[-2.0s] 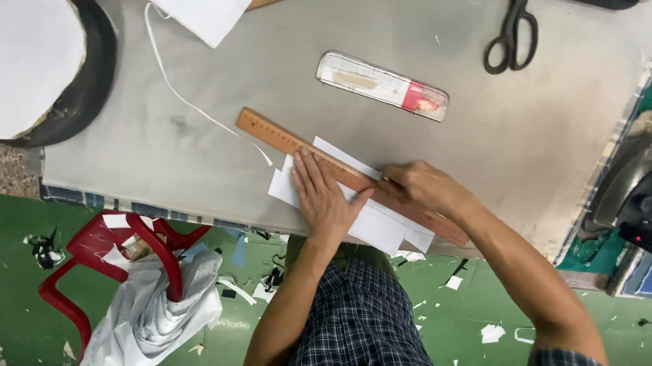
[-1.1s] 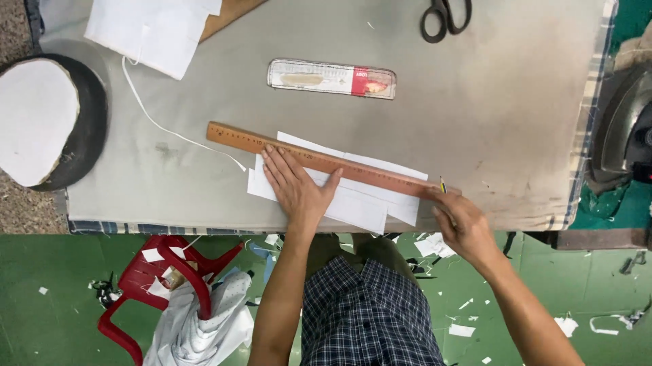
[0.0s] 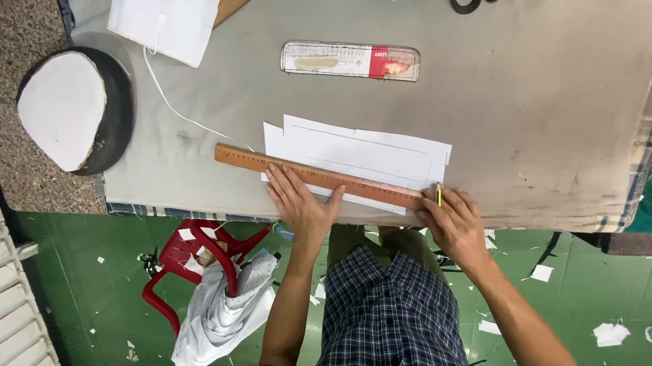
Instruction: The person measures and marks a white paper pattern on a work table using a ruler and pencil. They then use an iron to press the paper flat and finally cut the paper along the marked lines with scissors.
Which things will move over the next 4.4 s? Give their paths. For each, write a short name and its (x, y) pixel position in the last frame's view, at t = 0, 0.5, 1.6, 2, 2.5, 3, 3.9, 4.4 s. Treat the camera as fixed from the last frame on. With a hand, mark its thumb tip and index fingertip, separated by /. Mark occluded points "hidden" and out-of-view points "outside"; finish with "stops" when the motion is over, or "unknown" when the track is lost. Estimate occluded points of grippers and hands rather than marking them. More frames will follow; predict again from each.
short yellow pencil: (439, 194) (447, 198) (449, 202) (450, 202) (450, 201) (445, 194) (277, 149) hidden
right hand: (420, 208)/(421, 200) (427, 209)/(432, 203) (428, 213)/(435, 211) (428, 212)/(434, 209) (430, 210)/(434, 208) (439, 210)/(436, 204) (264, 157)/(273, 157) (448, 196)/(450, 192)

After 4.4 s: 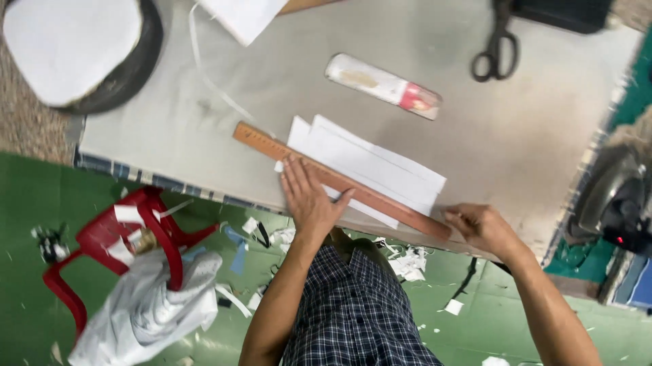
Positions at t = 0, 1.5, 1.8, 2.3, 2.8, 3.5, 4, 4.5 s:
straight wooden ruler: (340, 183) (362, 95) stops
steam iron: (611, 201) (630, 208) (516, 209) (351, 170) (450, 198) (572, 190) (517, 209) (366, 185)
left hand: (355, 195)/(304, 161) (413, 201)/(377, 170) (338, 196)/(316, 159) (317, 197)/(302, 160) (316, 198)/(301, 162) (410, 209)/(391, 172) (404, 210)/(382, 170) (297, 178)/(284, 147)
right hand: (442, 219)/(442, 216) (651, 191)/(649, 199) (529, 190)/(550, 180) (330, 155)/(359, 150) (447, 182)/(467, 190) (556, 226)/(605, 203) (523, 197)/(541, 187) (350, 183)/(372, 177)

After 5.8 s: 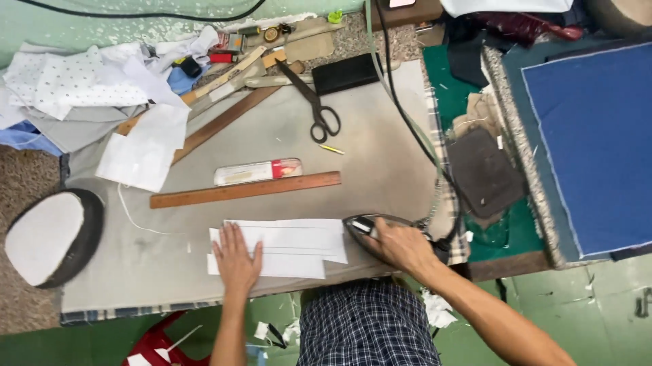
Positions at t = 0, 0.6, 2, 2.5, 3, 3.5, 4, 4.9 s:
straight wooden ruler: (247, 190) (247, 190) (247, 190) (247, 190) (231, 189) (238, 175) stops
short yellow pencil: (331, 149) (331, 149) (331, 149) (331, 149) (331, 149) (331, 149) (351, 150) (299, 183)
white paper pattern with pencil lines: (277, 248) (277, 248) (273, 249) (269, 243) (269, 243) (271, 246) (234, 246) (242, 239)
steam iron: (382, 238) (490, 178) (480, 172) stops
thin white strip: (141, 227) hidden (150, 212) hidden hidden hidden hidden hidden
left hand: (262, 243)/(237, 225) (259, 290)/(228, 283) (140, 191)/(140, 192) (176, 362)/outside (248, 301)/(241, 295) (284, 255)/(281, 231) (245, 249)/(237, 228) (255, 235)/(247, 210)
right hand: (366, 243)/(382, 235) (490, 152)/(511, 157) (313, 266)/(317, 252) (370, 293)/(352, 273) (286, 175)/(287, 164) (293, 159)/(290, 152) (355, 153)/(359, 150) (305, 185)/(306, 183)

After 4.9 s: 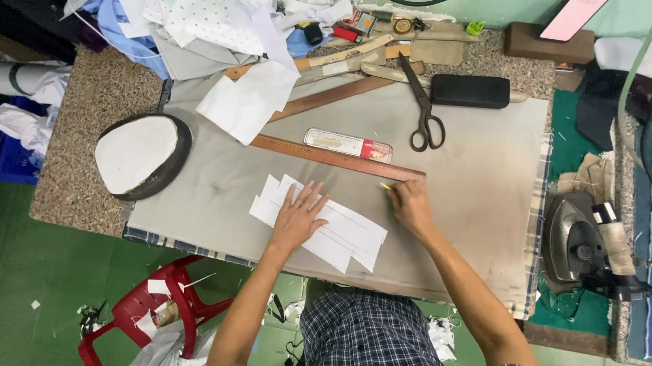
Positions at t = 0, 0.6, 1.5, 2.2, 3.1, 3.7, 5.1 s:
short yellow pencil: (387, 187) (402, 193) stops
white paper pattern with pencil lines: (318, 223) (314, 218) (310, 213) (305, 211) (329, 224) (331, 225) (327, 219)
large black scissors: (424, 106) (422, 104) (415, 277) (474, 304) (447, 320) (446, 320) (429, 321)
left hand: (330, 222)/(329, 196) (324, 208)/(301, 185) (323, 210)/(306, 182) (390, 233)/(370, 204) (354, 241)/(331, 218) (354, 243)/(331, 219) (360, 239)/(333, 219)
right hand: (391, 191)/(392, 189) (430, 148)/(431, 124) (410, 311)/(406, 296) (479, 341)/(465, 322) (459, 356)/(461, 355) (463, 347)/(464, 345) (443, 353)/(438, 354)

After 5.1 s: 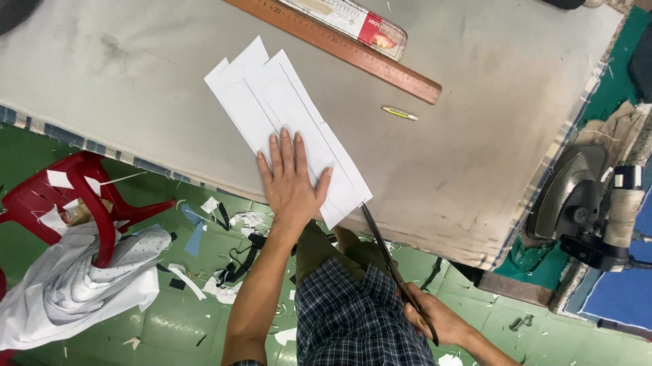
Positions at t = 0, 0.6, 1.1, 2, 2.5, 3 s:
large black scissors: (397, 277) (395, 272) (393, 269) (393, 267) (388, 249) (385, 243)
right hand: (402, 306)/(392, 301) (399, 304)/(391, 300) (396, 301)/(390, 296) (393, 298)/(391, 291) (390, 279)/(387, 275) (386, 275)/(383, 268)

